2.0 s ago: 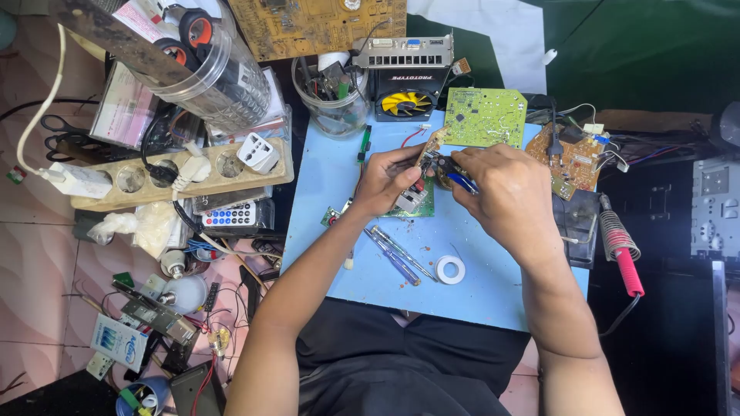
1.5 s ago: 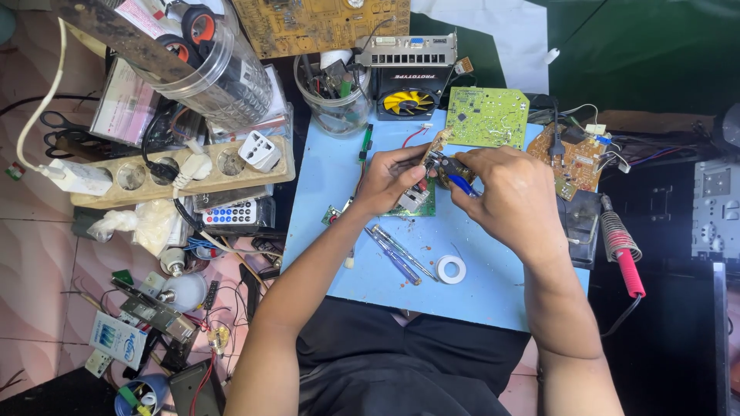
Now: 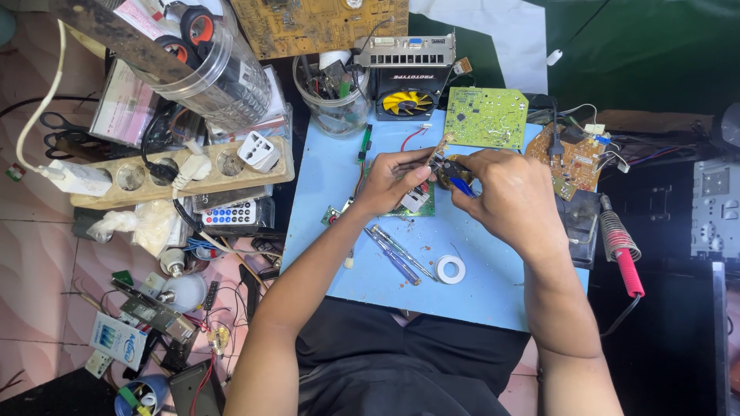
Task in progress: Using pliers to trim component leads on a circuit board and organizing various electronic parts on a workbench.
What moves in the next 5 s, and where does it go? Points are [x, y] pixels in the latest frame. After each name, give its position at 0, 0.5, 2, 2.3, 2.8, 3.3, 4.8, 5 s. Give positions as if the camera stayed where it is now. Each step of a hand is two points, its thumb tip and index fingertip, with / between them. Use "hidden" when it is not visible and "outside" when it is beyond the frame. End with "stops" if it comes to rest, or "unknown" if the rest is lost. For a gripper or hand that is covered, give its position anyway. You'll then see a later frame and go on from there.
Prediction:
blue-handled cutting pliers: [457, 180] [458, 179] [460, 180] [460, 179] [463, 181] [456, 179] [465, 174] [468, 167]
yellow circuit board with heatsink: [429, 170] [429, 170] [432, 171] [431, 174] [426, 174] [416, 170] [417, 164] [410, 160]
left hand: [430, 171]/[436, 148] [428, 170]/[436, 148] [438, 179]/[439, 148] [434, 174]/[440, 152] [436, 160]/[413, 201] [410, 150]/[435, 179] [396, 148]/[436, 164] [390, 135]/[437, 149]
right hand: [450, 190]/[463, 164] [450, 188]/[464, 162] [451, 189]/[466, 164] [451, 191]/[465, 163] [459, 193]/[465, 169] [445, 187]/[452, 162] [454, 181]/[459, 156] [454, 173]/[458, 146]

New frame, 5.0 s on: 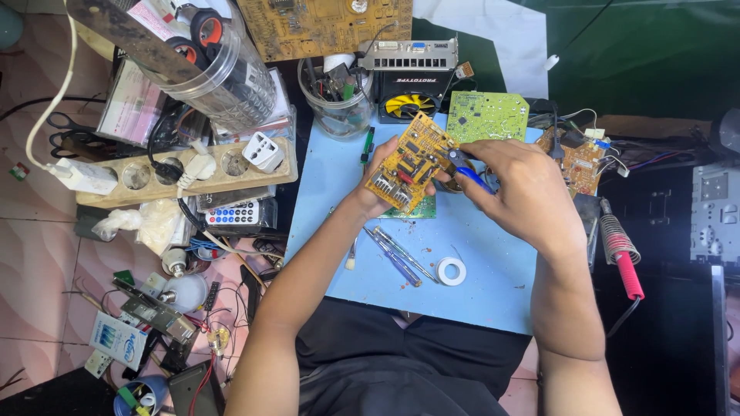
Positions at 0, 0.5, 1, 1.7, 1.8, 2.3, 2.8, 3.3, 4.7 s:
blue-handled cutting pliers: [469, 170] [468, 161] [462, 172] [450, 194] [451, 192] [451, 190] [450, 194] [460, 193] [464, 192]
yellow circuit board with heatsink: [413, 163] [420, 151] [410, 150] [402, 149] [402, 149] [403, 150] [404, 150] [406, 145] [425, 156]
left hand: [393, 138]/[440, 152] [402, 151]/[426, 136] [386, 144]/[417, 129] [365, 133]/[422, 127] [366, 132]/[421, 127] [372, 137]/[417, 126] [377, 142]/[414, 126] [396, 159]/[403, 120] [433, 203]/[424, 118]
right hand: [456, 176]/[460, 150] [458, 167]/[460, 142] [455, 178]/[452, 158] [433, 198]/[436, 170] [437, 196]/[438, 167] [437, 190]/[440, 165] [438, 199]/[448, 174] [455, 204]/[458, 172] [463, 199]/[461, 188]

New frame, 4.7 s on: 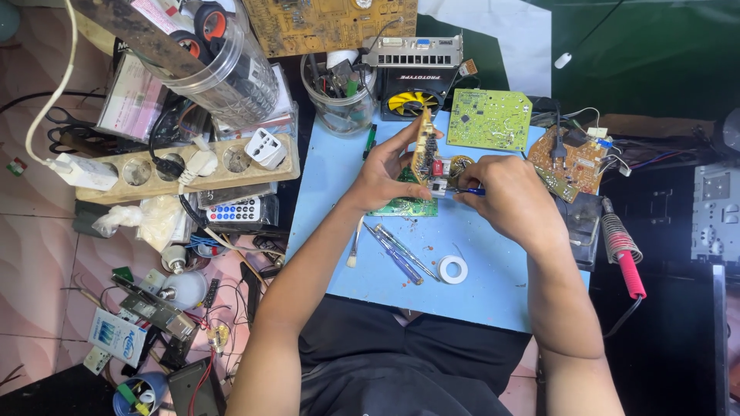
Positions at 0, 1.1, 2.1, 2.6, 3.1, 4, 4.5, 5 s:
blue-handled cutting pliers: [467, 191] [444, 215] [468, 186] [441, 165] [429, 158] [472, 195] [449, 217] [445, 206]
yellow circuit board with heatsink: [428, 154] [416, 168] [410, 181] [394, 190] [399, 190] [410, 184] stops
green circuit board with red wire: [406, 200] [406, 200] [406, 200] [406, 200] [406, 200] [406, 200] [406, 200] [384, 196]
left hand: [436, 201]/[427, 115] [413, 213]/[413, 123] [396, 149]/[421, 140] [394, 163]/[411, 136] [392, 151]/[406, 138] [415, 161]/[419, 151] [408, 146]/[413, 133] [385, 221]/[388, 172]
right hand: [466, 197]/[464, 186] [423, 218]/[424, 217] [467, 190]/[487, 184] [457, 175]/[459, 151] [448, 151]/[451, 144] [461, 213]/[464, 185] [439, 234]/[443, 212] [431, 215]/[441, 194]

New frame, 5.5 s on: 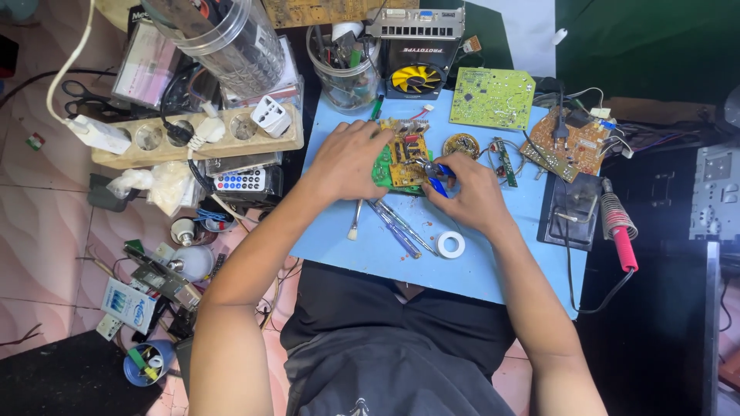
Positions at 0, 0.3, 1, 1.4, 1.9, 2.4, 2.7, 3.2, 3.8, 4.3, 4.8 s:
blue-handled cutting pliers: [438, 178] [436, 180] [429, 180] [428, 180] [428, 177] [440, 169] [442, 167] [447, 165] [448, 164] [442, 174] [417, 186]
yellow circuit board with heatsink: [407, 154] [410, 150] [412, 153] [412, 147] [410, 144] [413, 129] [415, 130] [417, 130] [414, 131] [412, 138] [397, 144]
green circuit board with red wire: [383, 169] [386, 167] [396, 150] [387, 139] [380, 132] [366, 122] [358, 120] [357, 117] [366, 125] stops
left hand: [382, 192]/[391, 139] [386, 191]/[390, 151] [411, 170]/[412, 106] [404, 143]/[406, 91] [383, 130]/[403, 88] [350, 109]/[382, 78] [334, 101]/[370, 72] [327, 93]/[367, 65] [357, 105]/[379, 74] [351, 124]/[366, 82] [348, 118]/[369, 80]
right hand: [426, 185]/[435, 166] [425, 186]/[432, 167] [421, 184]/[430, 164] [417, 180]/[431, 162] [418, 177]/[432, 162] [434, 168]/[444, 151] [439, 164]/[446, 151] [439, 158]/[450, 152] [433, 158]/[451, 151] [435, 164]/[442, 159] [410, 183]/[413, 167]

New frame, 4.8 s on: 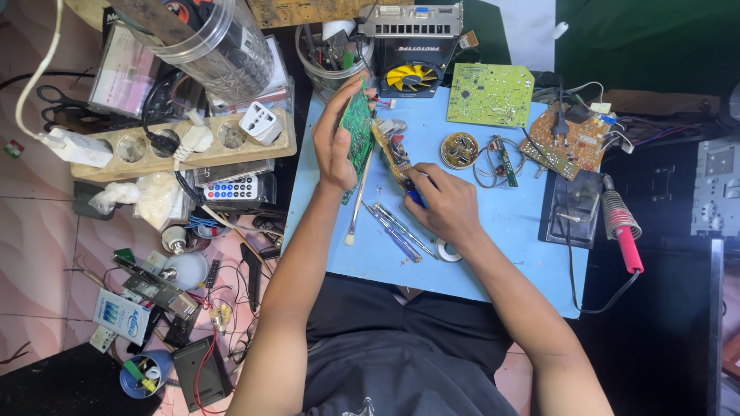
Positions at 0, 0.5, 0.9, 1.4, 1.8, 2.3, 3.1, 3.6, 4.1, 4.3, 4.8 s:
blue-handled cutting pliers: [415, 192] [417, 189] [419, 186] [418, 183] [413, 181] [431, 172] [471, 152] [443, 165] [474, 159] [481, 157] [482, 161]
green circuit board with red wire: [356, 129] [358, 130] [345, 129] [345, 128] [342, 129] [343, 130] [351, 138] [352, 147] [358, 152] [361, 153] [373, 152]
left hand: [342, 129]/[362, 86] [338, 120]/[365, 82] [307, 107]/[344, 75] [307, 105]/[344, 74] [307, 106]/[344, 76] [309, 109]/[346, 78] [329, 126]/[357, 90] [321, 129]/[364, 101] [322, 129]/[374, 111] [326, 125]/[379, 103] [332, 114]/[378, 84]
right hand: [407, 189]/[411, 173] [415, 184]/[415, 176] [412, 187]/[420, 172] [411, 188]/[426, 171] [408, 190]/[423, 174] [419, 181]/[417, 172] [457, 150]/[459, 122] [417, 166]/[428, 138] [452, 149]/[454, 142] [464, 144]/[460, 142] [481, 142]/[472, 140]

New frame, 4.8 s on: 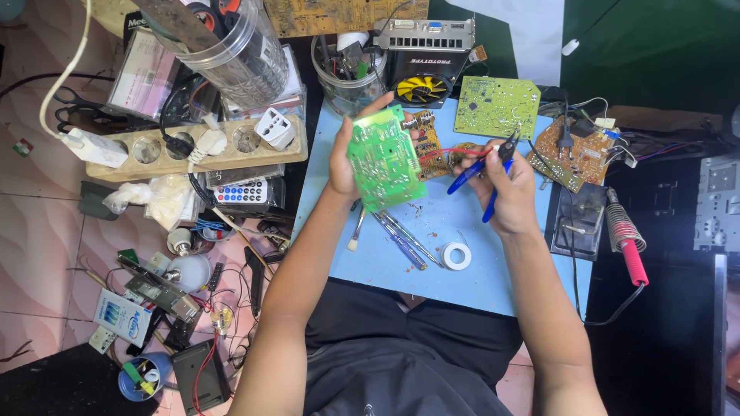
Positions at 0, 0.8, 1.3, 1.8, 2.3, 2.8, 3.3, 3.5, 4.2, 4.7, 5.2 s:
blue-handled cutting pliers: [491, 171] [486, 125] [469, 126] [451, 132] [447, 131] [457, 132] [466, 129] [464, 129] [460, 135] [465, 135] [464, 142]
green circuit board with red wire: [385, 159] [431, 181] [416, 169] [419, 178] [420, 177] [422, 178] [421, 179] [423, 183] stops
left hand: [348, 121]/[393, 94] [416, 169]/[410, 141] [419, 155]/[418, 144] [424, 158]/[429, 155] [425, 155]/[420, 142] [419, 151]/[420, 145] [419, 148]/[422, 144] [421, 155]/[421, 146] [421, 162]/[417, 151] [425, 165]/[424, 145] [427, 160]/[429, 150]
right hand: [491, 152]/[482, 151] [455, 106]/[450, 99] [434, 116]/[438, 100] [414, 121]/[416, 105] [410, 134]/[416, 119] [423, 135]/[425, 116] [428, 136]/[430, 114] [426, 135]/[430, 113] [419, 143]/[425, 125] [425, 137]/[429, 126] [425, 146]/[421, 133]

